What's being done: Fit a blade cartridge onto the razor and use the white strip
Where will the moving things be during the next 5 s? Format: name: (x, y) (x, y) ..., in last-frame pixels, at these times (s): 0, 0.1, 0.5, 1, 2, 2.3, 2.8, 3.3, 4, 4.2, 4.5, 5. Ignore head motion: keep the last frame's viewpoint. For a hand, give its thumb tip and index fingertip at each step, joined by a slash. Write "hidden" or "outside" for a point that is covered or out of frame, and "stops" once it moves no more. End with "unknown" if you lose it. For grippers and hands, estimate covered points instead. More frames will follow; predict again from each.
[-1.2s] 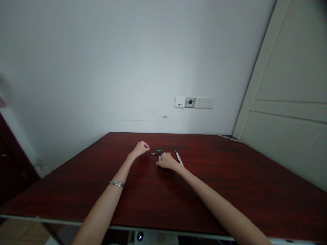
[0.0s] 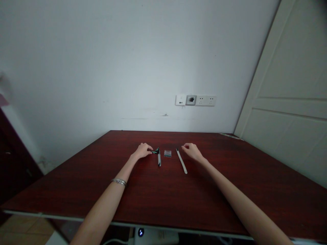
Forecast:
small green blade cartridge: (154, 152) (154, 152) (154, 152) (155, 148) (169, 150) (170, 149) (170, 149) (168, 145) (169, 143) (170, 145) (169, 151) (169, 152)
left hand: (152, 153)/(153, 150) (152, 152)/(153, 151) (153, 152)/(153, 152) (153, 147)/(153, 148) (168, 151)/(168, 151) (168, 151)/(168, 150) (169, 152)/(170, 152) (168, 146)/(168, 147) (169, 143)/(168, 144) (164, 142)/(163, 141) stops
right hand: (183, 147)/(183, 150) (183, 147)/(183, 151) (183, 149)/(183, 151) (179, 149)/(178, 150) (172, 150)/(171, 150) (173, 149)/(172, 148) (171, 149)/(168, 149) (172, 147)/(171, 145) (172, 146)/(171, 145) (173, 148)/(172, 147) (173, 153)/(172, 152) (172, 154)/(172, 153)

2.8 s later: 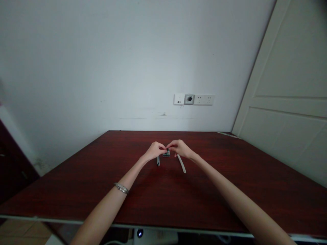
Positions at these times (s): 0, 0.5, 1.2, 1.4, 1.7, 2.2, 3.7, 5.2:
black and silver razor: (158, 159) (158, 159) (158, 159) (158, 159) (158, 159) (158, 159) (156, 158) (216, 148)
left hand: (167, 152)/(168, 152) (165, 145)/(166, 147) (166, 143)/(166, 144) (161, 142)/(160, 141) (159, 141)/(158, 140) (160, 142)/(160, 142) (152, 140)/(152, 139) (164, 155)/(166, 145)
right hand: (169, 149)/(166, 149) (169, 147)/(168, 145) (169, 146)/(168, 145) (171, 147)/(170, 147) (171, 152)/(170, 152) (170, 154)/(170, 153) (154, 157)/(157, 154) (214, 150)/(217, 153)

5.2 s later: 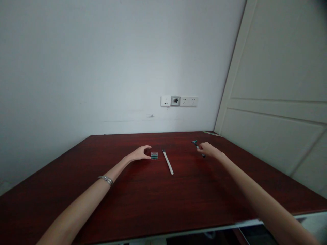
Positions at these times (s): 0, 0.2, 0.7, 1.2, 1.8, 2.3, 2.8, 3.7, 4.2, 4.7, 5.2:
black and silver razor: (199, 148) (203, 151) stops
clear cartridge case: (154, 156) (154, 156) (154, 155) (168, 150) (180, 149) hidden hidden (208, 152) stops
long white strip with dark tip: (168, 162) (168, 162) (168, 162) (168, 162) (168, 162) (168, 162) (168, 162) (168, 162) (169, 162) (169, 160) (209, 147)
left hand: (150, 159)/(152, 148) (152, 160)/(154, 150) (151, 159)/(154, 150) (166, 155)/(167, 145) (171, 153)/(170, 146) (156, 149)/(154, 148) (155, 150)/(154, 150) (153, 147)/(153, 148) (152, 149)/(152, 150) stops
right hand: (198, 150)/(200, 153) (203, 153)/(207, 156) (201, 151)/(206, 154) (180, 158)/(176, 147) (184, 154)/(180, 146) unknown

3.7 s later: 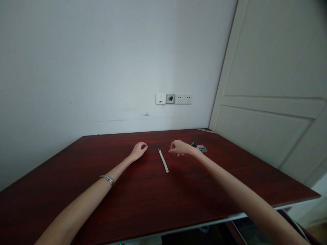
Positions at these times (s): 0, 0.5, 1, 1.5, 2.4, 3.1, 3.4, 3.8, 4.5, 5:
long white strip with dark tip: (163, 160) (164, 160) (164, 158) (202, 144) (210, 152) (202, 155) stops
left hand: (148, 146)/(147, 147) (147, 148)/(147, 149) (146, 148)/(147, 149) (145, 148)/(147, 150) (145, 149)/(147, 150) (144, 150)/(145, 151) stops
right hand: (171, 151)/(173, 153) (163, 160)/(164, 158) (162, 159)/(164, 158) (200, 144)/(203, 147) (208, 152)/(213, 155) (167, 140)/(169, 141) (152, 149)/(154, 147) (154, 152)/(154, 149) (155, 152)/(155, 150) (159, 148)/(158, 144)

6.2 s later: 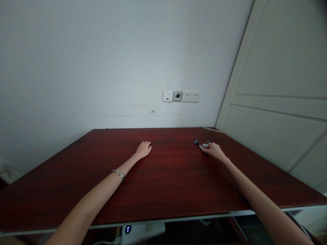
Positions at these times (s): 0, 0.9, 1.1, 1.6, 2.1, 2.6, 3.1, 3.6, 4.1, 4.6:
black and silver razor: (202, 148) (164, 139) (163, 139) (149, 141) (140, 149) (140, 150) (140, 151) (140, 152) (143, 152) (142, 152)
clear cartridge case: (206, 146) (206, 146) (206, 146) (206, 146) (206, 146) (206, 145) (195, 143) (154, 148) stops
left hand: (150, 145)/(151, 143) (166, 137)/(164, 139) (165, 138)/(163, 140) (151, 139)/(149, 143) (142, 148)/(139, 151) (142, 149)/(139, 152) (141, 150)/(138, 153) (141, 151)/(138, 153) (144, 151)/(141, 153) (145, 150)/(140, 153)
right hand: (203, 150)/(205, 151) (165, 143)/(165, 144) (163, 144)/(164, 145) (180, 147)/(178, 144) (211, 150)/(202, 142) (211, 149)/(203, 145) (196, 146)/(194, 144) (154, 153)/(153, 148) (151, 155)/(150, 148) (173, 140)/(172, 137)

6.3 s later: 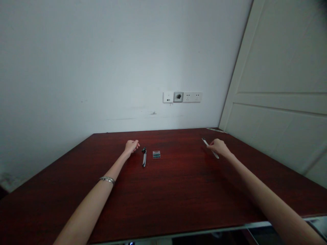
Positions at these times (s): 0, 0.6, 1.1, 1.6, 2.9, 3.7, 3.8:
black and silver razor: (145, 157) (145, 157) (145, 157) (144, 158) (145, 152) (159, 147) (159, 147)
long white strip with dark tip: (211, 148) (169, 157) stops
left hand: (138, 141)/(139, 146) (139, 143)/(140, 147) (139, 143)/(140, 147) (145, 154)/(141, 157) (147, 152)/(144, 152) (159, 148)/(157, 149) (160, 148)/(158, 149)
right hand: (207, 147)/(210, 148) (168, 156)/(169, 155) (166, 157)/(168, 157) (169, 153)/(172, 156) (168, 149)/(167, 151) (161, 143)/(158, 144) (161, 142)/(159, 144)

